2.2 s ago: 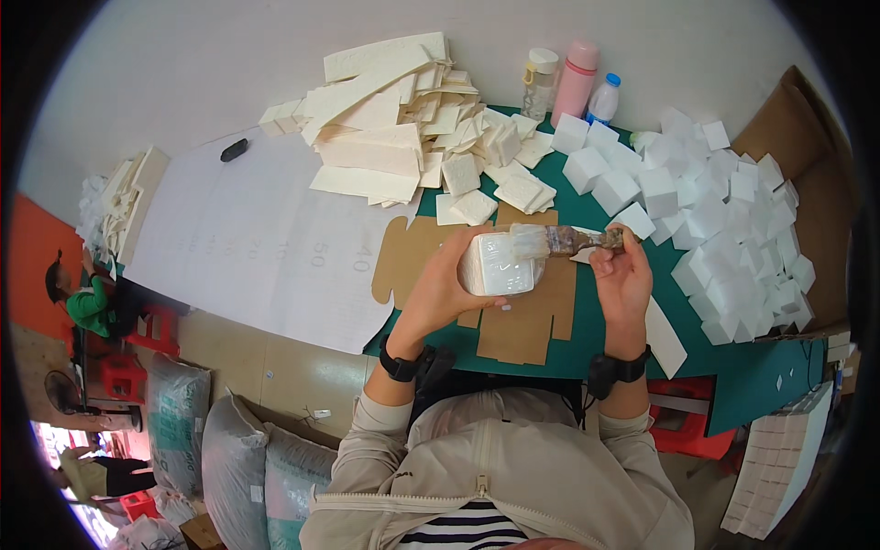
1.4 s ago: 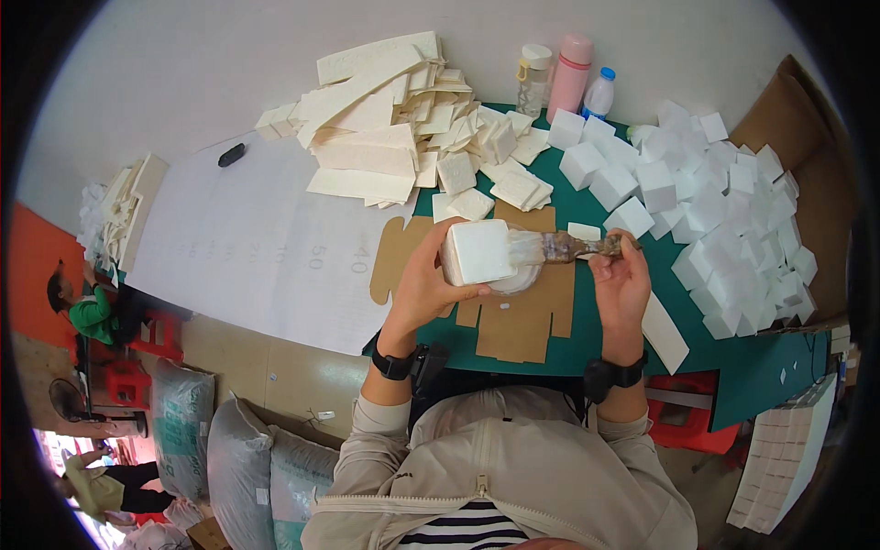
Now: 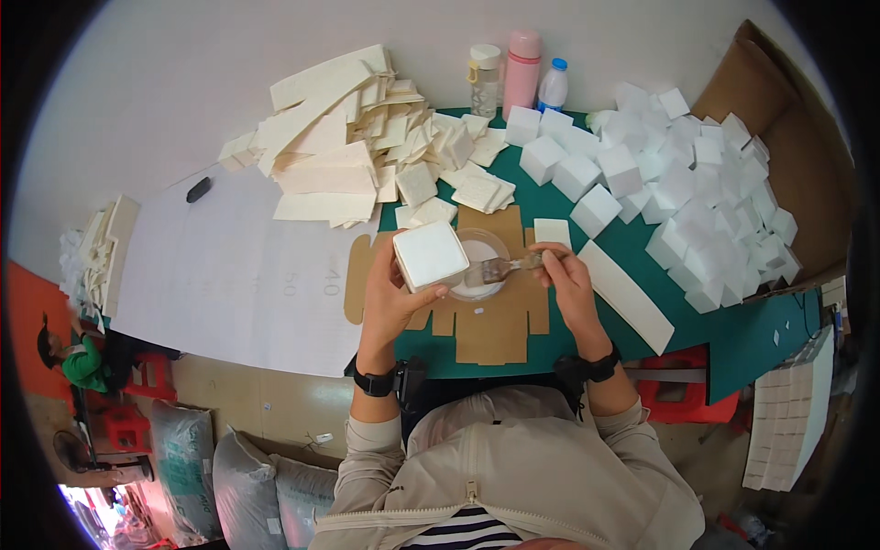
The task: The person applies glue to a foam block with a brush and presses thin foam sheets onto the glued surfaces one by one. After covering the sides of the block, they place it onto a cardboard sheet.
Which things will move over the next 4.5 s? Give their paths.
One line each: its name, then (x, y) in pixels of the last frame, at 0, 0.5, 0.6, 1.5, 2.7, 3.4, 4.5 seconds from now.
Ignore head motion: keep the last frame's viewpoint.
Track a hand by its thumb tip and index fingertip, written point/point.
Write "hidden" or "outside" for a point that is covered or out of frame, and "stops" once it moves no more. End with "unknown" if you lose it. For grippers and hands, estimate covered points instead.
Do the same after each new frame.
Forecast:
foam block wrapped in cream sheet: (430, 257) (449, 260) (449, 262) (445, 261) (461, 266) (467, 281) (474, 281)
square cream foam sheet: (551, 234) (551, 234) (551, 236) (550, 234) (601, 213) (457, 281) (462, 280)
square cream foam sheet: hidden hidden hidden (543, 244) (552, 226) stops
left hand: (451, 290)/(416, 229) (464, 297)/(429, 231) (465, 299)/(429, 233) (462, 299)/(428, 231) (477, 306)/(443, 234) (491, 307)/(467, 246) (491, 304)/(468, 245)
right hand: (556, 249)/(541, 251) (561, 249)/(558, 233) (562, 249)/(560, 233) (557, 234)/(557, 233) (602, 206)/(600, 198) (516, 298)/(503, 276) (518, 298)/(498, 280)

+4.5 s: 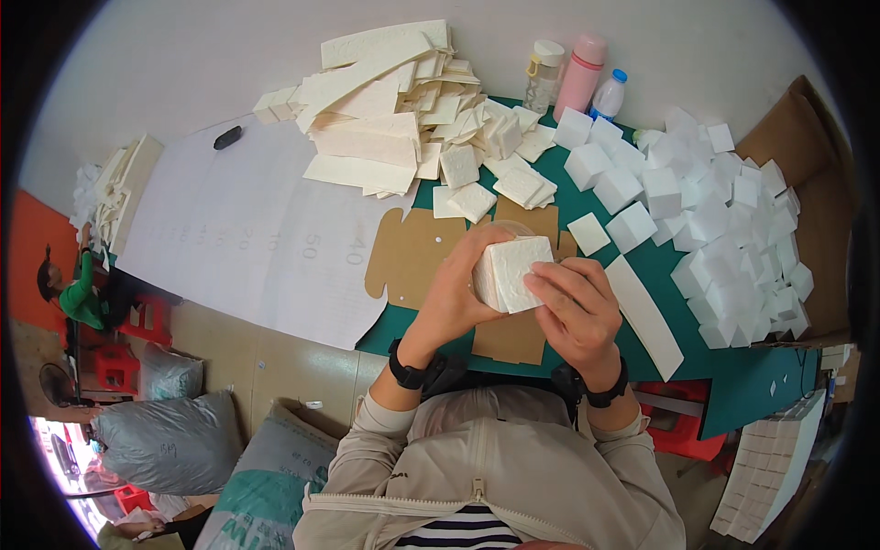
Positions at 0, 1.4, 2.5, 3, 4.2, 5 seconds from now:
square cream foam sheet: (523, 274) (505, 273) (507, 269) (513, 269) (508, 272) (509, 247)
left hand: (520, 301)/(509, 237) (511, 315)/(498, 237) (511, 313)/(494, 233) (515, 311)/(498, 235) (518, 315)/(502, 235) (509, 284)/(522, 253)
right hand: (549, 300)/(536, 279) (531, 319)/(531, 294) (536, 310)/(541, 296) (537, 307)/(535, 292) (570, 282)/(585, 234) (510, 311)/(542, 253)

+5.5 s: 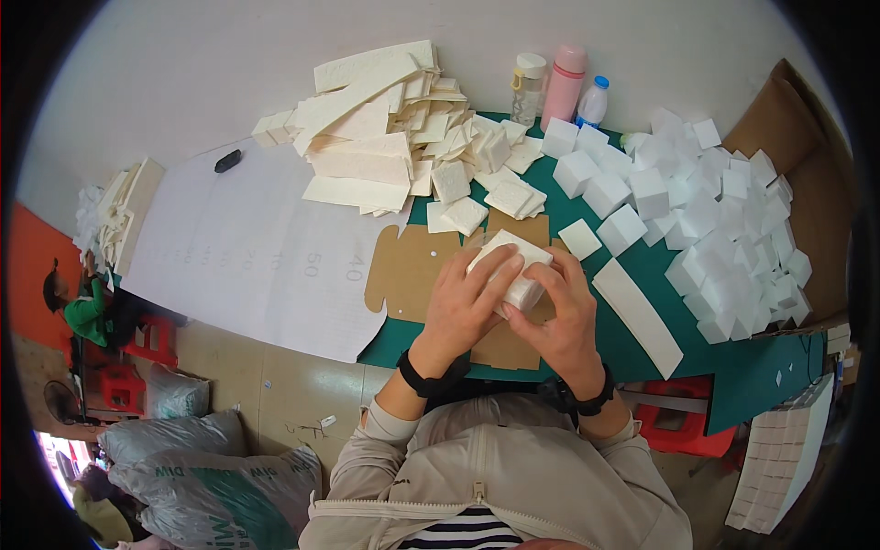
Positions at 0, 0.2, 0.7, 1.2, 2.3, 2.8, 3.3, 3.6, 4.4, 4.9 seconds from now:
foam block wrapped in cream sheet: (512, 271) (523, 268) (510, 288) (528, 262) (508, 283) (512, 287) (520, 276) stops
square cream foam sheet: (510, 257) (533, 251) (521, 266) (541, 241) (513, 283) (515, 296) stops
left hand: (514, 301)/(519, 256) (524, 314)/(506, 244) (498, 321)/(498, 240) (530, 310)/(497, 248) (495, 314)/(483, 252) (497, 315)/(494, 258) (507, 315)/(501, 243) (516, 304)/(500, 243) (513, 299)/(501, 255) (516, 305)/(500, 250)
right hand: (513, 307)/(531, 269) (521, 305)/(544, 269) (515, 323)/(541, 288) (526, 293)/(558, 261) (542, 282)/(529, 252) (533, 290)/(525, 239) (534, 287)/(534, 248) (525, 294)/(534, 252) (521, 292)/(531, 254) (524, 281)/(530, 253)

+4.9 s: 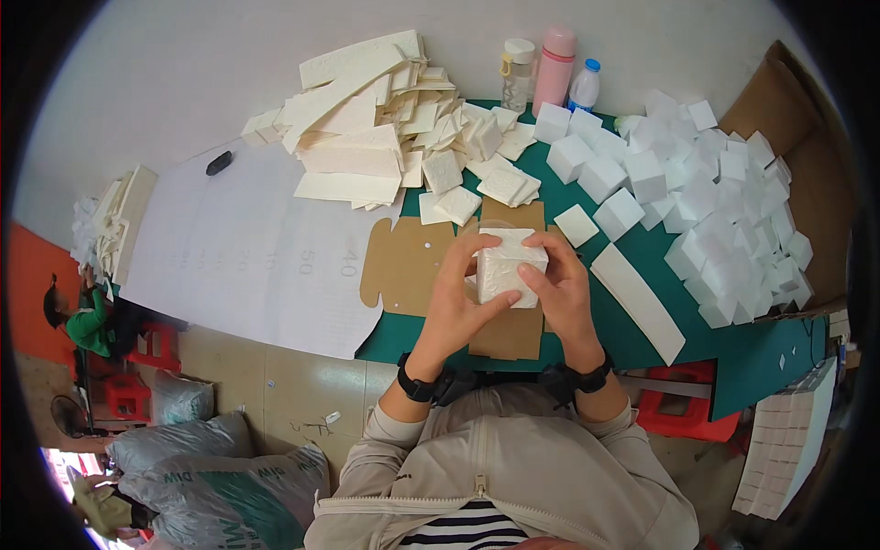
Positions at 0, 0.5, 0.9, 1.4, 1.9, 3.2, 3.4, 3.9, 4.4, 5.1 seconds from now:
square cream foam sheet: (512, 280) (511, 281) (509, 283) (509, 263) (500, 270) hidden hidden hidden hidden hidden
left hand: (512, 294)/(494, 239) (517, 297)/(491, 236) (512, 293)/(492, 242) (505, 310)/(499, 270) (499, 315)/(489, 280) (511, 298)/(499, 251) (508, 297)/(494, 253) (517, 299)/(499, 247) (522, 312)/(501, 242) (509, 297)/(499, 235)
right hand: (520, 270)/(525, 241) (519, 275)/(525, 241) (518, 278)/(525, 243) (525, 300)/(538, 235) (512, 322)/(518, 267) (526, 282)/(525, 262) (525, 282)/(523, 267) (525, 274)/(527, 257) (525, 270)/(525, 251) (530, 275)/(525, 242)

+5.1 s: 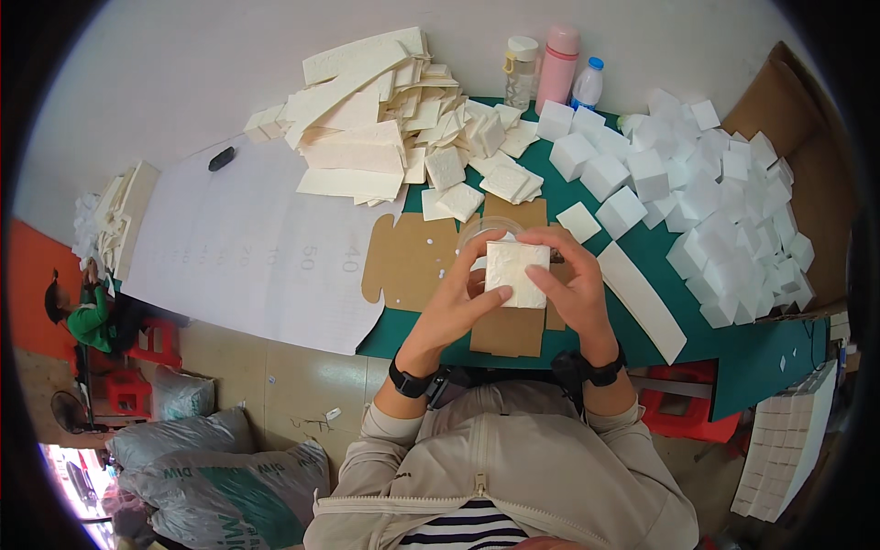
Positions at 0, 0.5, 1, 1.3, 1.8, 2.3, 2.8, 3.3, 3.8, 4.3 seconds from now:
foam block wrapped in cream sheet: (517, 274) (512, 266) (495, 247) (500, 251) (492, 251) (494, 250) (496, 252) (492, 256) (493, 265) (496, 265)
left hand: (510, 294)/(501, 232) (507, 288)/(494, 225) (498, 272)/(468, 218) (505, 277)/(475, 221) (507, 276)/(473, 224) (496, 280)/(471, 215) (496, 292)/(482, 231) (504, 284)/(485, 237) (505, 277)/(492, 238) (504, 274)/(494, 236)
right hand: (532, 272)/(527, 239) (524, 292)/(526, 231) (531, 278)/(548, 231) (522, 274)/(535, 231) (513, 281)/(528, 237) (527, 275)/(532, 242) (526, 281)/(536, 252) (513, 286)/(532, 260) stops

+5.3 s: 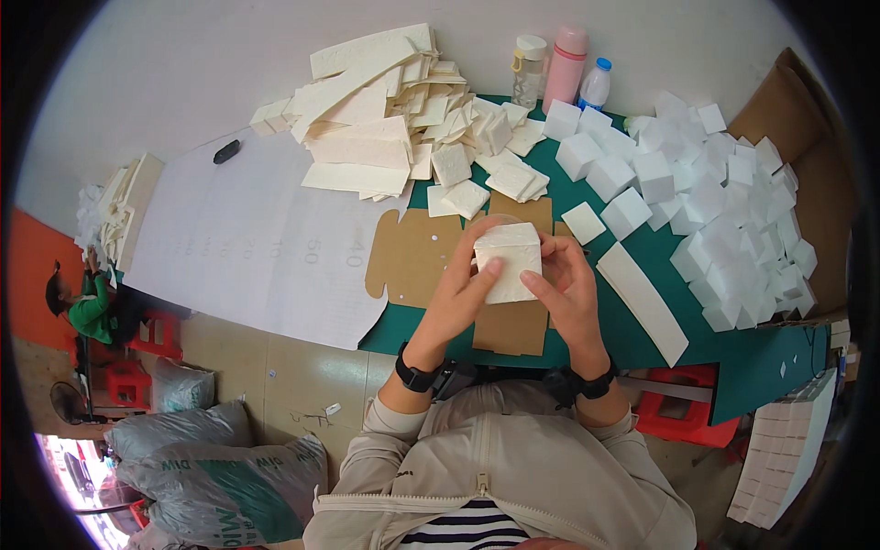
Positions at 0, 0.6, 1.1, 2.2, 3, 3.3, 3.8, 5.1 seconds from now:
foam block wrapped in cream sheet: (509, 261) (511, 255) (286, 201) (233, 137) (229, 127) (296, 166) (436, 245) (429, 252)
left hand: (513, 273)/(497, 223) (506, 289)/(481, 209) (289, 219)/(259, 178) (240, 135)/(216, 145) (230, 126)/(209, 132) (289, 164)/(285, 146) (444, 251)/(416, 213) (428, 255)/(411, 220)
right hand: (525, 276)/(539, 251) (523, 286)/(548, 241) (570, 266)/(573, 238) (672, 258)/(673, 260) (653, 259)/(658, 257) (558, 259)/(558, 254) (486, 253)/(493, 235) (562, 253)/(560, 242)

